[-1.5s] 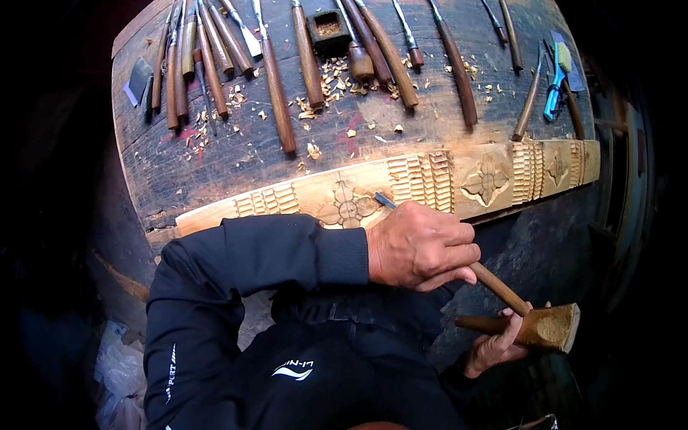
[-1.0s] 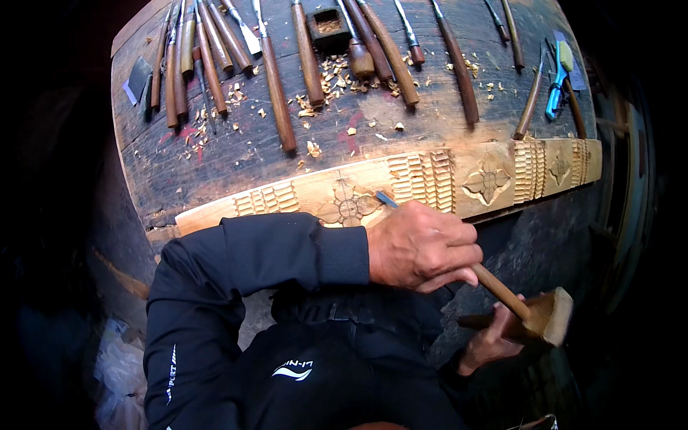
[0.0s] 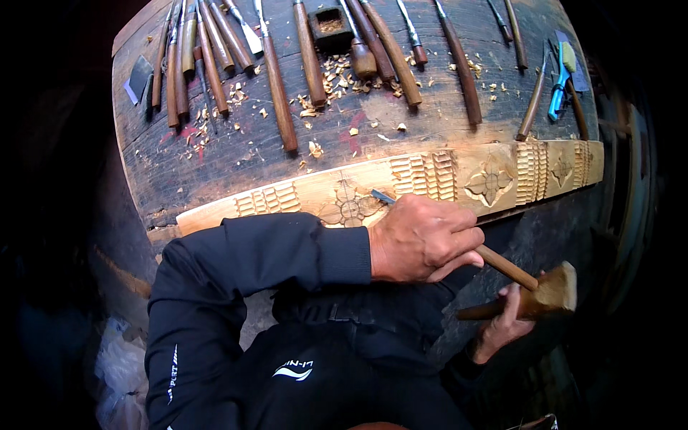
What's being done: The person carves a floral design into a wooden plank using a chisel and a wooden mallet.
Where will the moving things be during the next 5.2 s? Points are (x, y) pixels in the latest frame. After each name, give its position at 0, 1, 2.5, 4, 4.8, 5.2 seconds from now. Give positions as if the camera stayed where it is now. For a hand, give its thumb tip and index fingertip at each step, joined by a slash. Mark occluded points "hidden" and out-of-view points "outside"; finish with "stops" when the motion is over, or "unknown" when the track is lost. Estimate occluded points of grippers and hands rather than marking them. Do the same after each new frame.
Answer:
long chisel with brown wooden handle: (459, 241) (460, 252) (445, 275) (454, 266) (452, 259) (453, 267)
wooden mallet: (541, 296) (547, 323) (529, 263) (547, 355) (536, 343) (541, 351)
left hand: (476, 263)/(472, 243) (477, 276)/(475, 256) (462, 298)/(471, 274) (468, 296)/(468, 273) (466, 289)/(466, 267) (465, 299)/(466, 275)
right hand: (518, 286)/(537, 275) (521, 306)/(539, 299) (503, 261)/(508, 252) (522, 332)/(546, 325) (522, 327)/(537, 318) (518, 329)/(545, 331)

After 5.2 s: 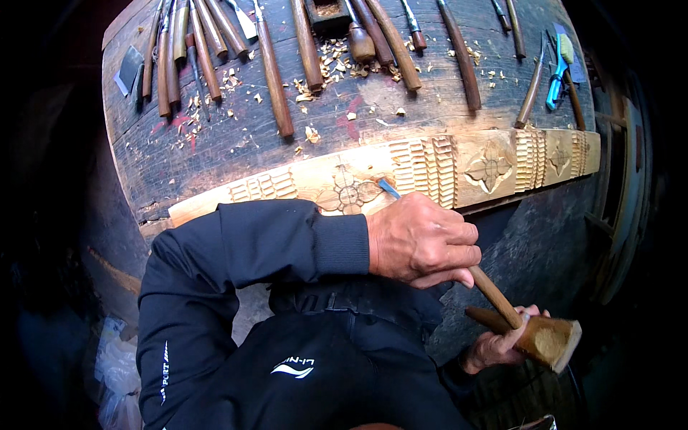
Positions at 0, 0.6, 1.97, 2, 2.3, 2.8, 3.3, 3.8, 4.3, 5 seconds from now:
long chisel with brown wooden handle: (455, 253) (449, 245) (459, 245) (456, 240) (457, 236) (453, 223) (462, 235) (460, 250) stops
wooden mallet: (542, 338) (522, 314) (542, 317) (538, 309) (537, 301) (529, 273) (536, 282) (541, 295) (545, 315) (547, 310)
left hand: (467, 284)/(468, 260) (463, 274)/(464, 251) (474, 271)/(474, 248) (474, 271)/(474, 247) (475, 264)/(473, 242) (476, 249)/(461, 231) (479, 264)/(480, 235) (472, 282)/(478, 254) stops
right hand: (518, 315)/(545, 317) (498, 299)/(513, 295) (514, 294)/(542, 292) (510, 290)/(539, 289) (512, 285)/(536, 283) (511, 267)/(521, 264) (513, 274)/(527, 264) (520, 285)/(537, 275) (521, 295)/(554, 300) (526, 295)/(550, 286)

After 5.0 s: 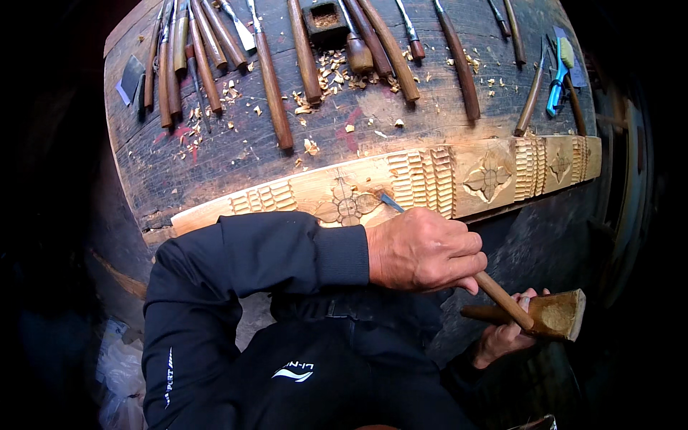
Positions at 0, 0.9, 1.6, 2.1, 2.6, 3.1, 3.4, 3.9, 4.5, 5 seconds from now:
long chisel with brown wooden handle: (460, 261) (474, 258) (481, 244) (474, 236) (460, 257) (475, 253) (475, 254) (472, 248) stops
wooden mallet: (546, 316) (556, 312) (572, 297) (562, 280) (556, 296) (559, 293) (560, 293) (562, 312) (556, 295) (552, 293)
left hand: (470, 290)/(476, 262) (478, 278)/(495, 254) (486, 268)/(497, 239) (481, 258)/(491, 233) (467, 276)/(483, 256) (477, 276)/(491, 249) (479, 275)/(494, 250) (478, 270)/(486, 246) stops
right hand: (525, 301)/(549, 292) (529, 299)/(566, 294) (546, 288)/(575, 277) (537, 274)/(550, 265) (539, 283)/(558, 271) (538, 283)/(558, 272) (536, 286)/(559, 275) (540, 290)/(570, 293) (527, 282)/(550, 274) (536, 287)/(554, 274)

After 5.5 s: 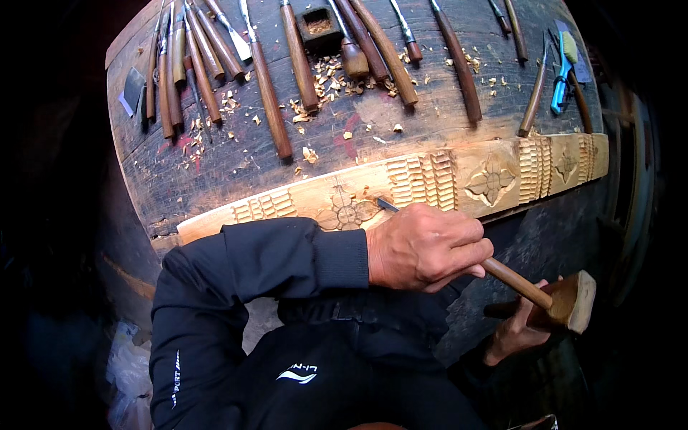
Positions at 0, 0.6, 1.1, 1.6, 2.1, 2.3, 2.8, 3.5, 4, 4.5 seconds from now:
long chisel with brown wooden handle: (469, 252) (463, 254) (462, 263) (464, 258) (463, 248) (466, 250) (464, 250) (460, 237) (448, 281) (437, 302)
wooden mallet: (559, 304) (547, 302) (551, 318) (555, 329) (553, 312) (554, 308) (557, 321) (548, 273) (562, 258) (533, 166)
left hand: (480, 274)/(486, 253) (474, 272)/(481, 252) (474, 285)/(479, 265) (476, 281)/(477, 262) (476, 269)/(478, 251) (479, 271)/(481, 253) (478, 273)/(479, 255) (479, 256)/(479, 238) (452, 294)/(460, 277) (451, 314)/(443, 303)
right hand: (538, 291)/(559, 289) (525, 289)/(550, 284) (530, 297)/(555, 292) (529, 307)/(560, 304) (529, 297)/(551, 287) (532, 298)/(561, 289) (532, 299)/(563, 299) (522, 268)/(541, 257) (540, 249)/(556, 249) (509, 179)/(551, 166)

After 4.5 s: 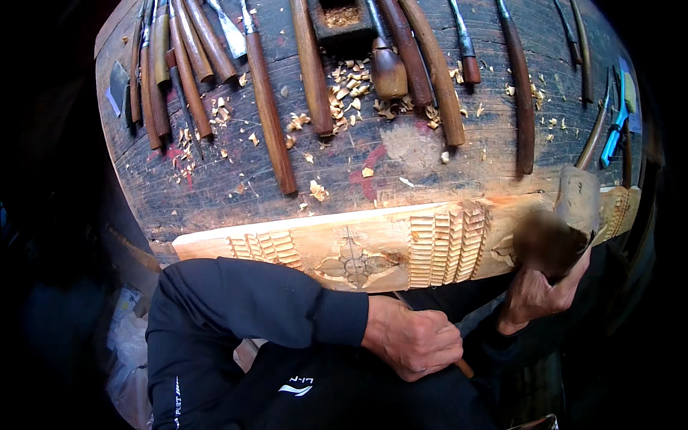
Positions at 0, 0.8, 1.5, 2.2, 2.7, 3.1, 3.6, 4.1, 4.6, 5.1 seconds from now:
long chisel with brown wooden handle: (435, 336) (402, 328) (413, 334) (168, 249) (451, 43) (443, 48) stops
wooden mallet: (565, 220) (546, 205) (549, 207) (536, 192) (532, 196) (533, 197) (532, 201) (538, 199) (544, 198) (568, 289)
short chisel with stubby reddish handle: (466, 43) (466, 43) (466, 43) (466, 43) (453, 3) outside outside (176, 54) outside (469, 268)
left hand: (445, 355)/(440, 344) (411, 326)/(422, 317) (424, 329)/(433, 318) (173, 178)/(174, 151) (410, 20)/(430, 21) (430, 19)/(434, 13) outside (226, 44)/(229, 26) outside (498, 299)/(521, 291)
right hand: (537, 227)/(584, 226) (532, 203)/(582, 207) (535, 201)/(580, 203) (532, 210)/(573, 192) (523, 196)/(570, 196) (521, 194)/(570, 199) (518, 195)/(572, 198) (526, 198)/(574, 200) (531, 196)/(581, 197) (550, 281)/(564, 267)

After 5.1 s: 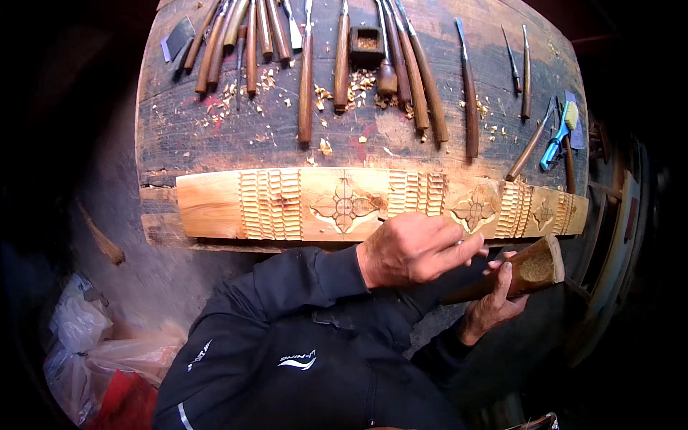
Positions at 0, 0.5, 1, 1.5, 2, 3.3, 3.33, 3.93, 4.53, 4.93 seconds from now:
wooden mallet: (525, 270) (510, 264) (509, 260) (511, 250) (508, 249) (522, 265) (521, 262) (516, 258) (530, 228) (518, 222)
short chisel with stubby reddish handle: (435, 236) (440, 228) (438, 227) (438, 226) (437, 225) (439, 228) (440, 228) (439, 226) (442, 214) (440, 213)
left hand: (463, 257)/(482, 237) (462, 250)/(479, 228) (465, 248)/(480, 226) (468, 251)/(482, 227) (469, 249)/(482, 227) (466, 251)/(479, 231) (466, 251)/(479, 230) (466, 247)/(479, 226) (474, 225)/(482, 202) (472, 227)/(483, 202)
right hand: (507, 262)/(518, 255) (492, 260)/(495, 251) (489, 256)/(496, 248) (483, 251)/(512, 244) (478, 252)/(508, 243) (492, 261)/(511, 256) (489, 258)/(510, 252) (483, 254)/(509, 248) (494, 231)/(518, 219) (488, 230)/(510, 218)

